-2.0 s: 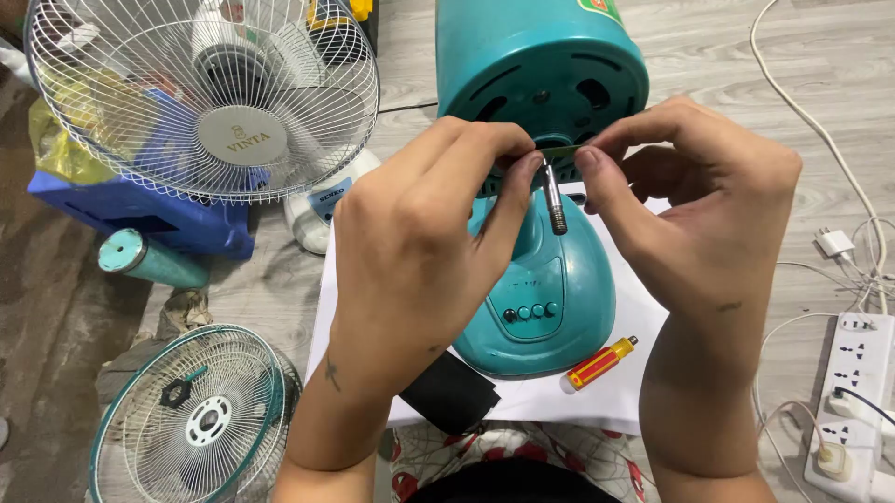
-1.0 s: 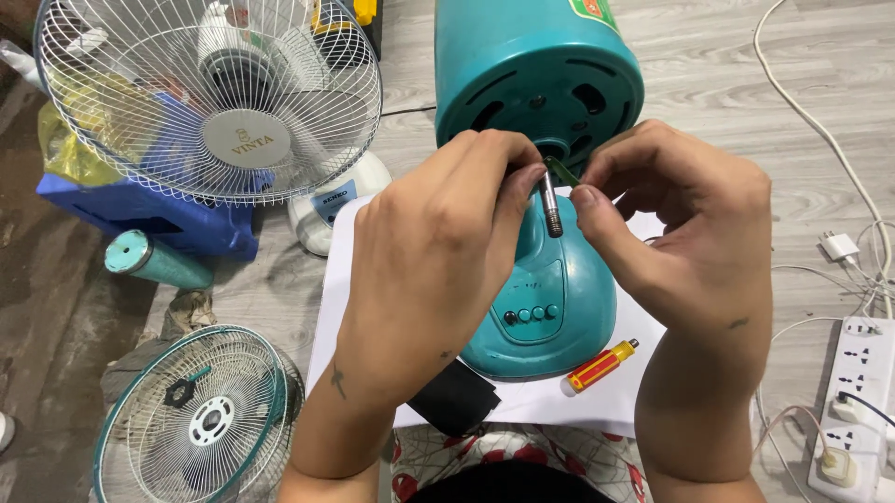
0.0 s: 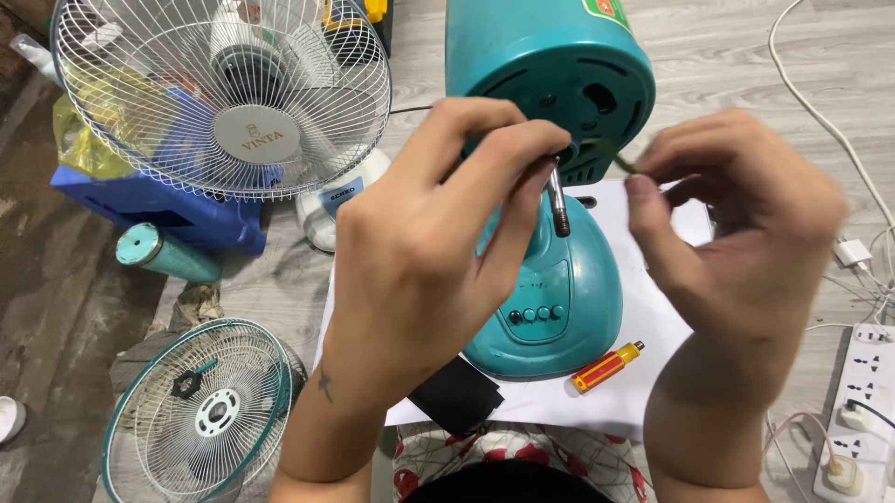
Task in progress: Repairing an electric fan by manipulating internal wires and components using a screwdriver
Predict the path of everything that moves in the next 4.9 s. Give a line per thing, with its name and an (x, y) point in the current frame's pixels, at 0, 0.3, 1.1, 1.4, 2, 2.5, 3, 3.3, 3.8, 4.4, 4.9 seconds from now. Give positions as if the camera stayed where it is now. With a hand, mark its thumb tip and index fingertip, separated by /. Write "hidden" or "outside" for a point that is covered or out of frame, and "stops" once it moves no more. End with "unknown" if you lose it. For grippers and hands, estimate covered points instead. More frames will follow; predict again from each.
thin green tape strip: (624, 163) (572, 333) (528, 361) (530, 356) (537, 363) (523, 357) (520, 360) (522, 365) (523, 370) (521, 360) (531, 361)
left hand: (534, 171)/(553, 144) (518, 385)/(527, 318) (509, 372)/(516, 355) (511, 367)/(517, 350) (511, 380)/(526, 355) (504, 365)/(515, 352) (505, 367)/(513, 357) (507, 375)/(511, 359) (502, 385)/(506, 370) (502, 379)/(509, 363) (512, 379)/(519, 351)
right hand: (632, 191)/(647, 171) (595, 355)/(595, 336) (540, 376)/(538, 366) (525, 374)/(529, 347) (547, 376)/(545, 363) (537, 377)/(538, 366) (538, 380)/(537, 365) (538, 380)/(539, 367) (545, 383)/(544, 376) (546, 374)/(535, 359) (543, 374)/(544, 363)

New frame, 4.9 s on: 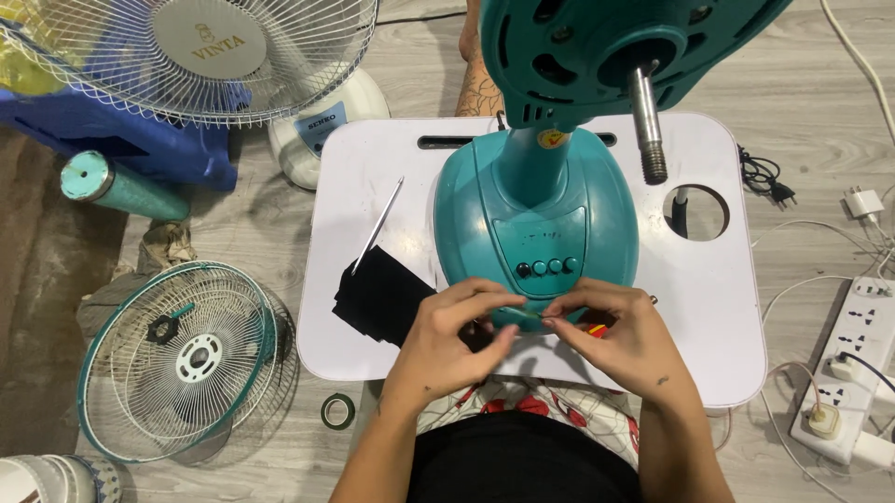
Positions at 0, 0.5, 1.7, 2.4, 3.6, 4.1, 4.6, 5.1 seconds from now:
thin green tape strip: (533, 316) (539, 317) (534, 314) (537, 315) (537, 311) (527, 297) (546, 298) (539, 305)
left hand: (513, 335)/(521, 305) (528, 332)/(530, 313) (513, 319)/(518, 311) (522, 323)/(526, 315) (512, 315)/(519, 305) (521, 306)/(522, 303) (531, 309)/(533, 302) (530, 312)/(532, 306)
right hand: (546, 329)/(547, 318) (545, 330)/(544, 316) (545, 322)/(545, 316) (544, 324)/(544, 321) (554, 318)/(550, 316) (535, 304)/(530, 298) (574, 287)/(570, 281) (551, 307)/(551, 303)

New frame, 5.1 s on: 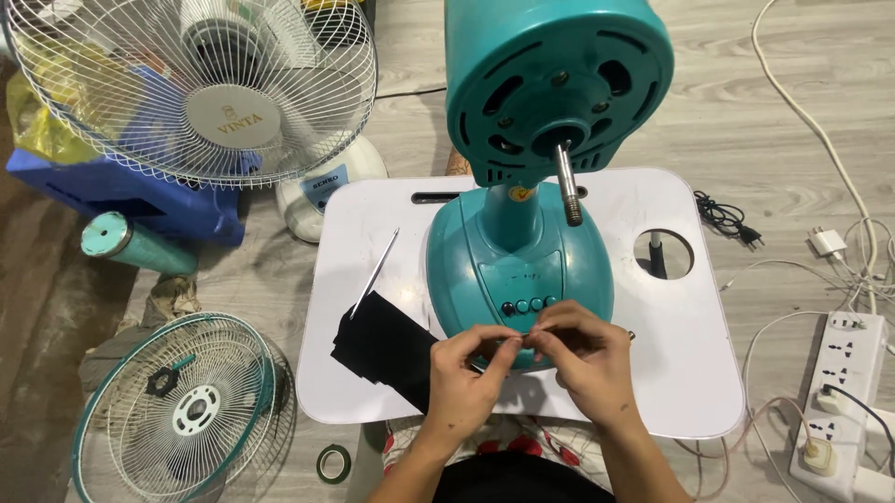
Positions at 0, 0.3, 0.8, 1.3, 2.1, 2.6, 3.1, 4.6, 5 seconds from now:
thin green tape strip: (524, 338) (532, 338) (557, 321) (580, 163) (568, 143) (568, 140) hidden (570, 131) (572, 138)
left hand: (516, 345)/(517, 339) (523, 351)/(522, 342) (538, 332)/(539, 322) (524, 204)/(526, 184) (545, 199)/(547, 144) (541, 193)/(550, 137) (535, 145)/(558, 112) (557, 234)/(560, 128) (556, 228)/(560, 138)
right hand: (535, 340)/(535, 336) (538, 351)/(538, 321) (567, 338)/(569, 323) (615, 172)/(623, 157) (586, 171)/(581, 153) (587, 169)/(579, 146) (589, 172)/(580, 146) stops

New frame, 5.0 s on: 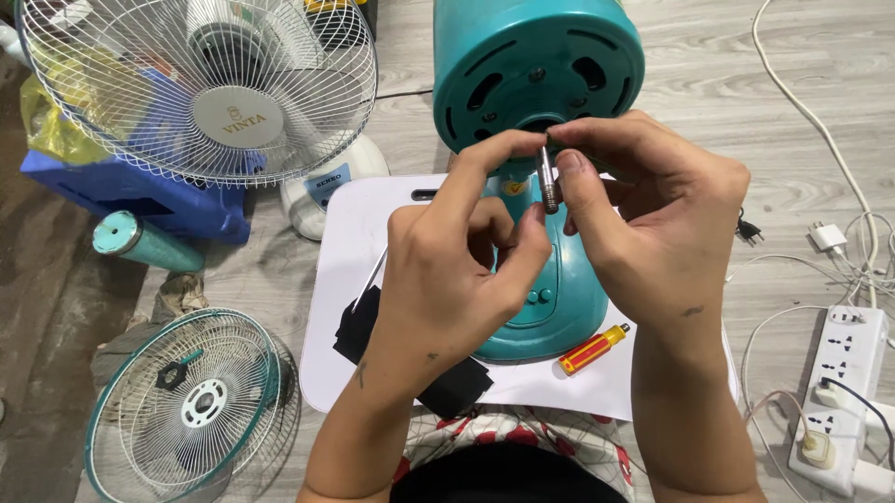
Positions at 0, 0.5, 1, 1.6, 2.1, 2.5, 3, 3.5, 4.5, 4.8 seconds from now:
thin green tape strip: (547, 136) (546, 132) (545, 136) (546, 140) (545, 142) (545, 148) (541, 150) (539, 142) (492, 180) (492, 181)
left hand: (532, 222)/(533, 136) (532, 223)/(537, 127) (534, 223)/(532, 131) (537, 218)/(533, 135) (544, 221)/(537, 137) (569, 217)/(536, 132) (563, 207)/(542, 143) (524, 152)/(536, 135) (526, 176)/(534, 147) (523, 178)/(532, 143)
right hand: (566, 165)/(561, 140) (563, 163)/(559, 136) (564, 161)/(556, 142) (561, 165)/(560, 151) (571, 173)/(559, 151) (612, 189)/(557, 153) (594, 181)/(572, 143) (553, 150)/(554, 132) (569, 179)/(578, 151) (533, 210)/(559, 172)

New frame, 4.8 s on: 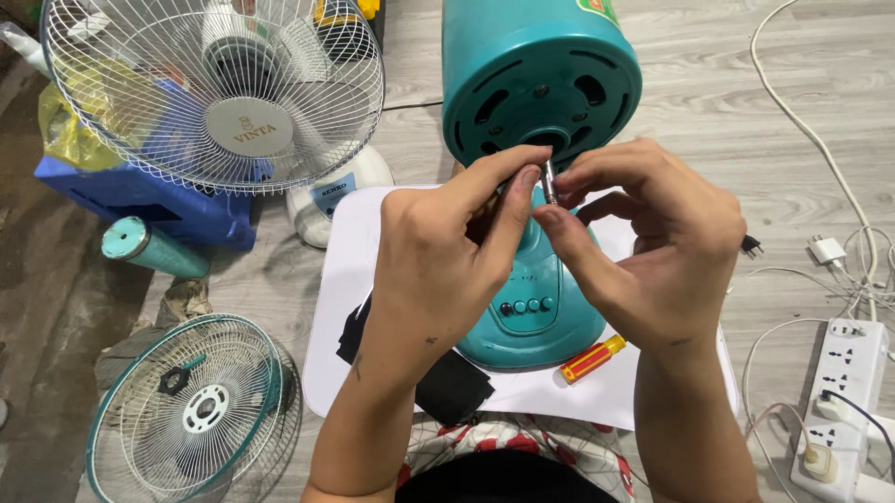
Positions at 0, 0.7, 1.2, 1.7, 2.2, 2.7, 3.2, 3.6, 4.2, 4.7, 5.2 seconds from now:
thin green tape strip: (502, 187) (483, 176) (472, 191) (501, 222) (531, 254) (563, 287) (587, 272) (577, 253) (549, 151) stops
left hand: (532, 184)/(541, 151) (514, 177)/(515, 156) (501, 180)/(497, 167) (502, 175)/(490, 174) (498, 215)/(491, 207) (562, 306)/(545, 298) (575, 300)/(574, 265) (555, 277)/(563, 248) (511, 198)/(515, 174) (531, 195)/(526, 162) (527, 183)/(528, 164)
right hand: (540, 216)/(566, 179) (535, 210)/(562, 194) (538, 208)/(554, 199) (538, 209)/(560, 198) (536, 219)/(568, 189) (556, 282)/(566, 274) (603, 287)/(597, 265) (569, 260)/(596, 248) (571, 151)/(585, 141) (565, 145)/(571, 141) (564, 151)/(572, 143)

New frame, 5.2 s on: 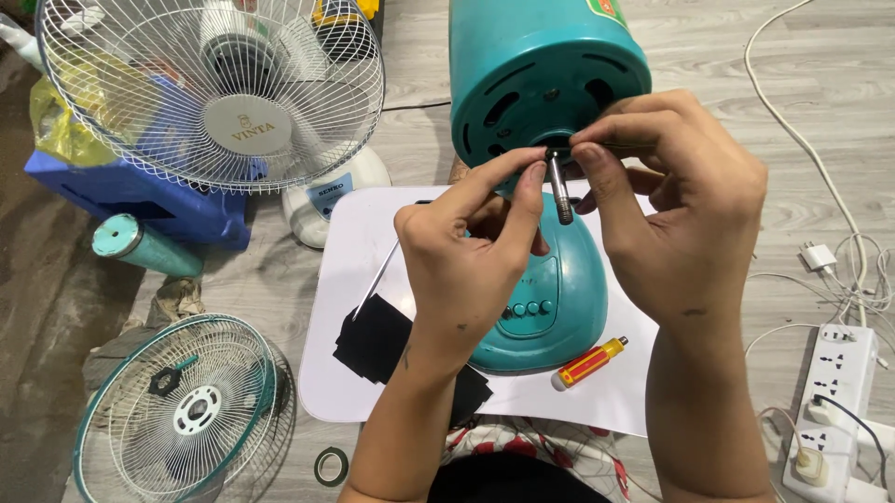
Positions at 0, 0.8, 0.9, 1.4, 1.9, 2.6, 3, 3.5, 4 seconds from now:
thin green tape strip: (559, 148) (557, 151) (556, 150) (536, 173) (547, 153) (510, 186) (516, 195) stops
left hand: (541, 181)/(542, 162) (552, 209)/(555, 159) (547, 206)/(551, 155) (553, 204)/(548, 156) (540, 179)/(547, 163) stops
right hand: (578, 150)/(587, 141) (573, 165)/(580, 156) (573, 165)/(576, 158) (619, 195)/(557, 162) (588, 169)/(572, 142) (585, 207)/(560, 146) (563, 206)/(567, 146) (579, 208)/(578, 144) (584, 206)/(576, 146)

